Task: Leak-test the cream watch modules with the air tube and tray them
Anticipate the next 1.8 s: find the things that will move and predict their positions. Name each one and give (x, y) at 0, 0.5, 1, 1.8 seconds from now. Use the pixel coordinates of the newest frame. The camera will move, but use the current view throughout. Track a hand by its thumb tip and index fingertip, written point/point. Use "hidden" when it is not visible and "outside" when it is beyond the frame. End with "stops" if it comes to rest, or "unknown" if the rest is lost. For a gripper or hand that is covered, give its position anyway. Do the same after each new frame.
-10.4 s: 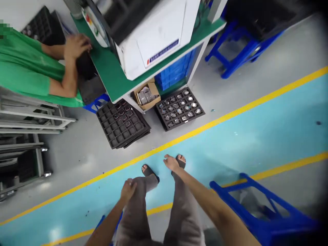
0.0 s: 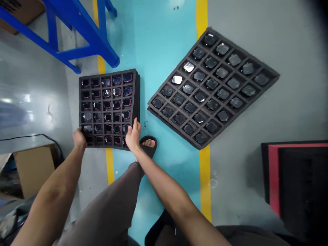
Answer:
black foam tray of dark watch modules: (210, 89) (210, 89) (206, 88) (104, 100)
left hand: (88, 122)/(86, 122) (99, 96)/(95, 99) (172, 79)/(166, 88) (64, 124)/(62, 133)
right hand: (130, 127)/(134, 118) (153, 127)/(156, 116) (221, 122)/(218, 121) (136, 133)/(138, 123)

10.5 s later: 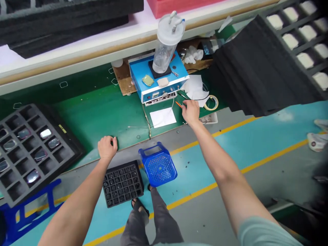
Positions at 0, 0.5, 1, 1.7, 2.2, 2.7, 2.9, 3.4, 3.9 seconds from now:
white paper slip: (163, 118) (168, 129) (121, 134) (120, 134) (120, 134) (120, 134) (120, 135) (122, 135) (123, 138)
white paper slip with printed form: (193, 85) (193, 85) (193, 85) (193, 85) (193, 85) (190, 86) (194, 82) (148, 126) (127, 137)
black pen: (183, 96) (183, 96) (183, 96) (185, 97) (200, 110) (199, 75) (206, 70) (156, 142) (140, 144)
small black and yellow screwdriver: (112, 143) (111, 141) (109, 140) (106, 139) (108, 142) (108, 142) (109, 143) (112, 144) hidden
left hand: (115, 138)/(113, 143) (114, 137)/(113, 143) (109, 140)/(111, 140) (108, 138)/(106, 133) (110, 138)/(108, 135) (111, 138)/(108, 136) (111, 139)/(108, 136) (114, 141)/(111, 137) (115, 142)/(113, 137)
right hand: (183, 107)/(182, 105) (175, 135)/(170, 131) unknown

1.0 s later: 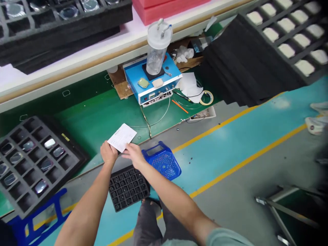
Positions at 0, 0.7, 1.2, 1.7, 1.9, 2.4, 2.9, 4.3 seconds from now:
white paper slip with printed form: (188, 83) (188, 83) (188, 83) (184, 85) (187, 81) (148, 127) (128, 139) (188, 94)
black pen: (181, 96) (180, 96) (196, 106) (191, 74) (197, 69) (157, 141) (142, 145) (200, 106)
left hand: (111, 144)/(112, 144) (110, 142)/(108, 138) (112, 142)/(110, 139) (113, 142)/(110, 140) (113, 142)/(110, 140) (116, 144)/(112, 141) stops

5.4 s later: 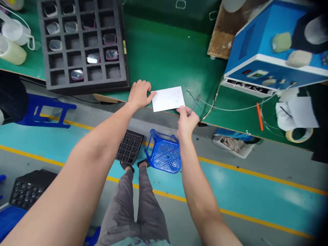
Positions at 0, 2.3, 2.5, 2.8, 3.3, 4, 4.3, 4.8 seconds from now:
white paper slip: (168, 99) (163, 102) (166, 101) (170, 97) (171, 96) (165, 92) stops
black pen: (193, 106) hidden (191, 74) (174, 99) (175, 98) (181, 87) (176, 89) (174, 91)
left hand: (155, 94)/(150, 94) (154, 87)/(152, 91) (153, 86)/(153, 88) (155, 88)/(152, 87) (157, 90)/(152, 88) (154, 93)/(151, 93) stops

